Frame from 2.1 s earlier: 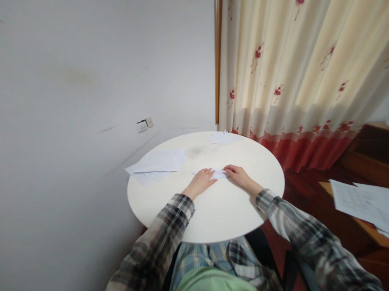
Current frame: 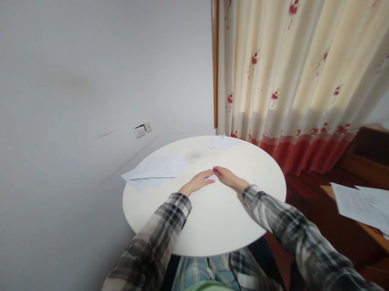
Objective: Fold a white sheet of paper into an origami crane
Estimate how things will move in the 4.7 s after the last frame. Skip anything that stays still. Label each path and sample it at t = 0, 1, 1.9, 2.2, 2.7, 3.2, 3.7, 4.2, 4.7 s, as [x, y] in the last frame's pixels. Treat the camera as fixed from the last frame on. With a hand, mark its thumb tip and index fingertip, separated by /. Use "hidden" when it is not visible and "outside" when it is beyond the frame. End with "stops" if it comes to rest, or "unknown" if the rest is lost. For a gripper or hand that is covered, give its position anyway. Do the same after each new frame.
left hand: [215, 181]/[217, 174] [209, 175]/[210, 172] [208, 175]/[211, 174] [208, 174]/[209, 173] [207, 176]/[211, 175] [210, 177]/[212, 175] stops
right hand: [215, 174]/[211, 171] [215, 174]/[216, 176] [215, 174]/[215, 174] [212, 176]/[212, 178] [217, 177]/[213, 177] [214, 178]/[213, 179] [216, 175]/[215, 178] stops

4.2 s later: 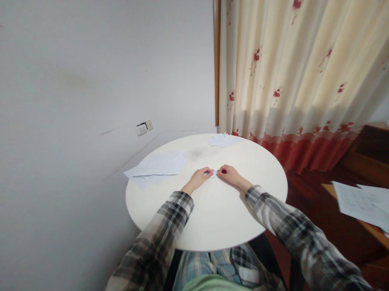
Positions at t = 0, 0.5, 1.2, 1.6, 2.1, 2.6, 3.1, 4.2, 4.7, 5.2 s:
folded white origami paper: [215, 172] [215, 173] [215, 173] [215, 173] [215, 178] stops

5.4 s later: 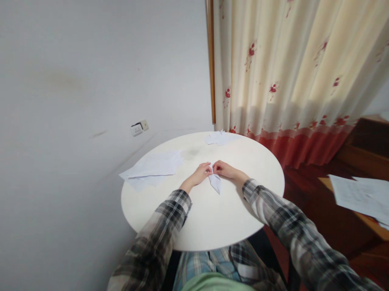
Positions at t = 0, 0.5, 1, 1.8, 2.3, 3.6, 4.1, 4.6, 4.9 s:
right hand: [214, 173]/[216, 174] [214, 171]/[215, 171] [214, 172]/[216, 171] [218, 179]/[216, 172] [218, 180]/[215, 171] [219, 180]/[214, 169] [219, 179]/[214, 170] [218, 176]/[215, 172] [220, 173]/[214, 173]

